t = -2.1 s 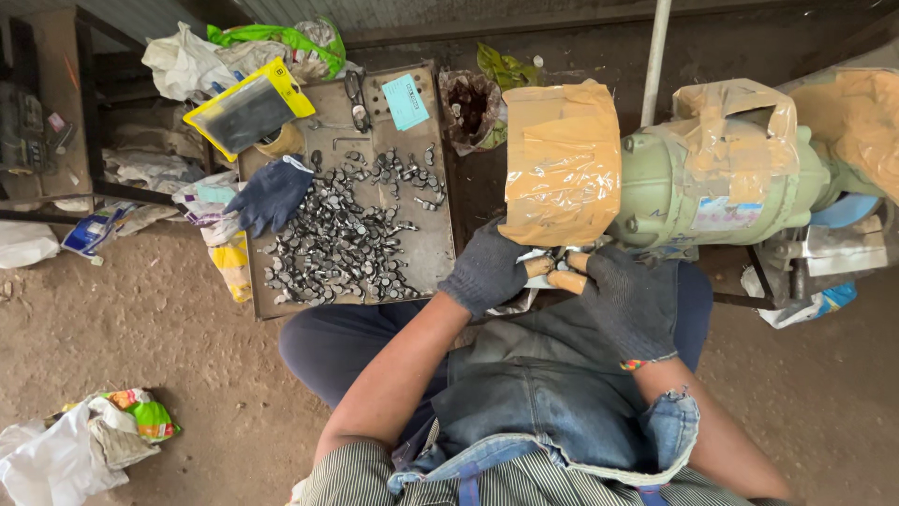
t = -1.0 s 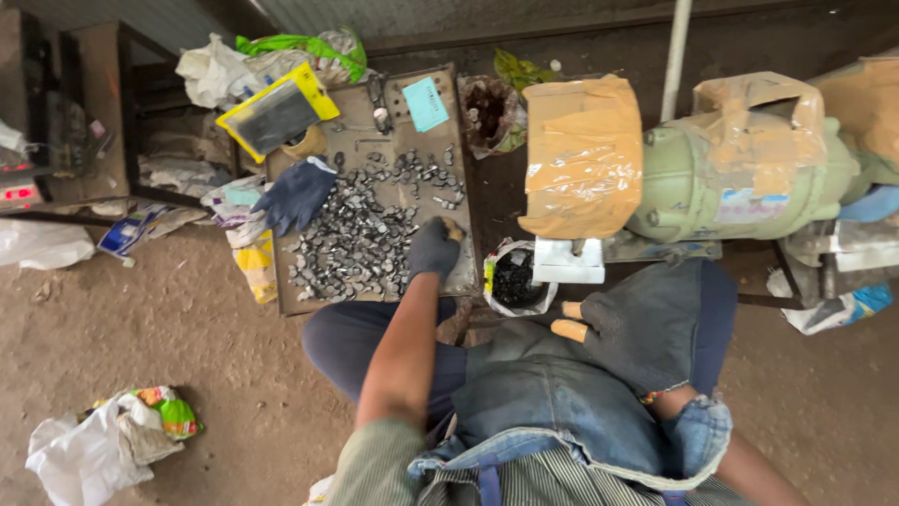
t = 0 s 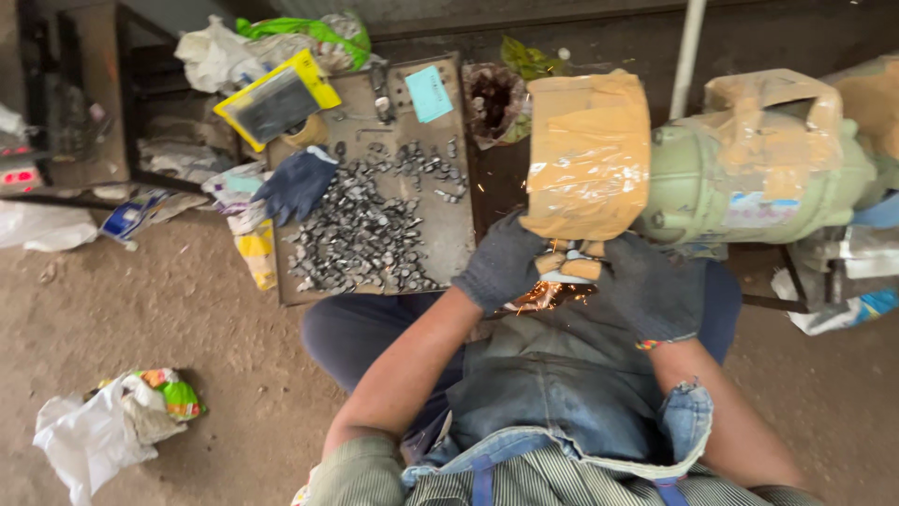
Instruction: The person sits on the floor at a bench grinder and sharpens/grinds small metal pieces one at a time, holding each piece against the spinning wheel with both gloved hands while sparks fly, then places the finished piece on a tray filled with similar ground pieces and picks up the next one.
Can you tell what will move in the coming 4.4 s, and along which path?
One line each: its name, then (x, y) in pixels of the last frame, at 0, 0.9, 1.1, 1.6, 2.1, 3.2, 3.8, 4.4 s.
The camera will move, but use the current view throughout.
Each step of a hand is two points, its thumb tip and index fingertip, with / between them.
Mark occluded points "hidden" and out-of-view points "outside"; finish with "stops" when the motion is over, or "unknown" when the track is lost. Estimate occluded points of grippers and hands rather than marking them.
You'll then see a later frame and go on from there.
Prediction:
small metal piece: hidden (508, 286) (563, 293) (577, 255) (552, 312) hidden hidden hidden
left hand: (557, 266)/(558, 250) (502, 260)/(507, 255) (545, 281)/(550, 270) (559, 258)/(563, 240) (519, 305)/(524, 281) (562, 268)/(559, 244) (558, 259)/(564, 242) (498, 295)/(509, 273)
right hand: (583, 267)/(589, 249) (558, 335)/(566, 308) (567, 318)/(574, 297) (578, 269)/(591, 250) (558, 331)/(571, 308) (575, 282)/(591, 257) (595, 266)/(594, 251) (556, 332)/(568, 311)

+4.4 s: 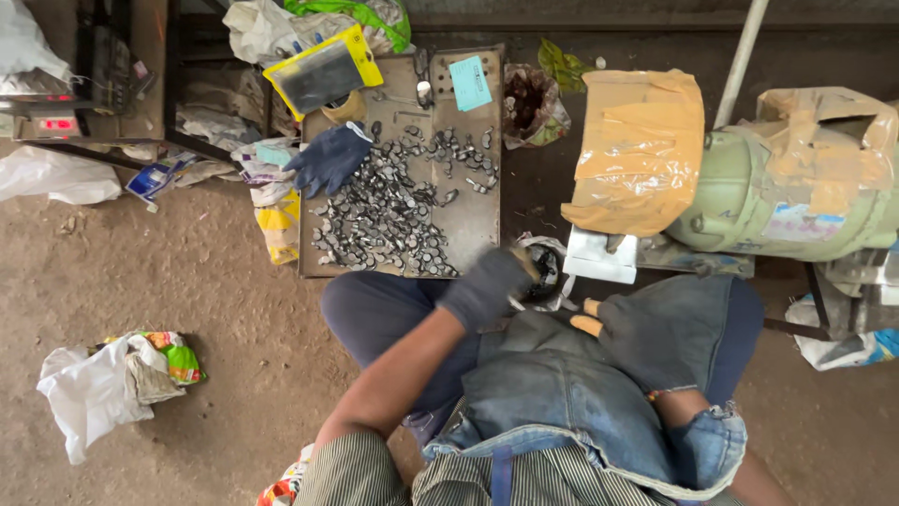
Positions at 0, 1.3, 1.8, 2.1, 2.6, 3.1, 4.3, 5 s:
small metal piece: hidden (574, 328) (612, 252) (605, 252) hidden hidden hidden hidden
left hand: (521, 286)/(533, 266) (548, 297)/(562, 260) (599, 258)/(601, 233) (586, 260)/(589, 245) (499, 278)/(501, 249) (470, 238)/(474, 226) (577, 278)/(586, 259) (472, 263)/(466, 246)
right hand: (577, 328)/(590, 309) (574, 344)/(575, 305) (607, 268)/(620, 249) (622, 262)/(623, 245) (577, 326)/(588, 310) (577, 327)/(587, 305) (605, 285)/(617, 266) (568, 326)/(585, 308)

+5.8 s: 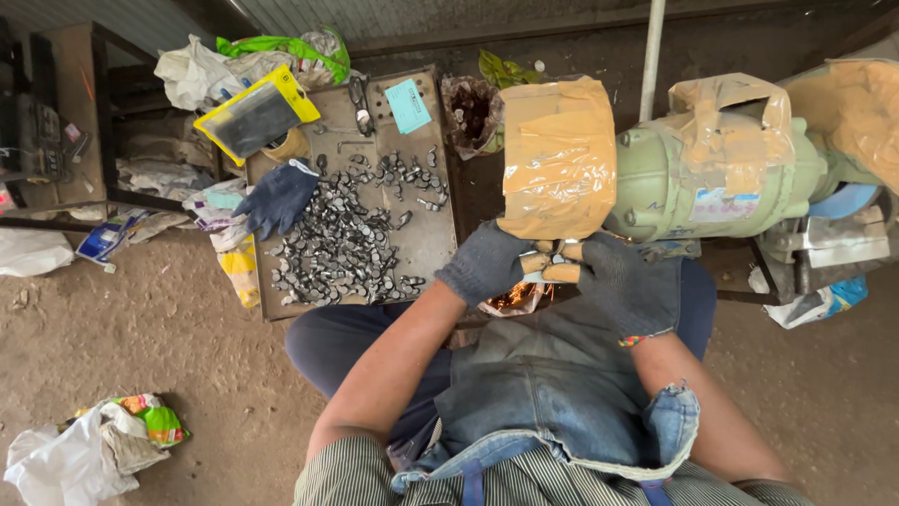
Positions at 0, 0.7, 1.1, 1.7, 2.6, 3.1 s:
small metal piece: hidden hidden (517, 303) (560, 255) (544, 310) hidden
left hand: (538, 259)/(542, 243) (449, 299)/(443, 272) (496, 304)/(496, 272) (545, 261)/(548, 239) (513, 316)/(517, 291) (434, 307)/(421, 285)
right hand: (554, 272)/(551, 245) (542, 336)/(547, 315) (533, 346)/(536, 305) (559, 272)/(563, 250) (558, 331)/(551, 311) (538, 331)/(545, 312)

